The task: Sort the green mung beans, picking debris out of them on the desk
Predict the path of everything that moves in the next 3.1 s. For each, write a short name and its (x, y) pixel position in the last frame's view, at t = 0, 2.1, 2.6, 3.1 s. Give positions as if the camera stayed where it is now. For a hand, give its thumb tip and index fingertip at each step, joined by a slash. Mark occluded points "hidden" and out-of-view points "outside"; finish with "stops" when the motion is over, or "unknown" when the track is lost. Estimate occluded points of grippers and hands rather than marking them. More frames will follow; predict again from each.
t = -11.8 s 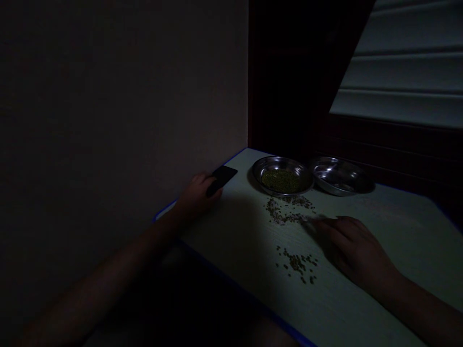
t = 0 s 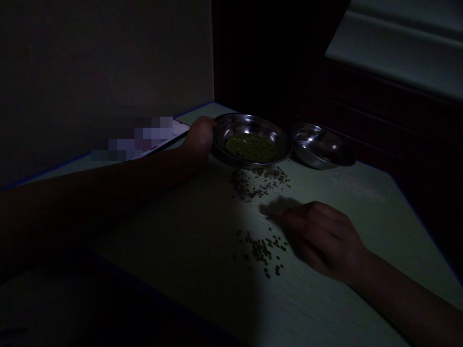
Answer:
right hand: (297, 226)/(271, 218) (295, 207)/(273, 202) (293, 212)/(273, 210) (301, 212)/(278, 212)

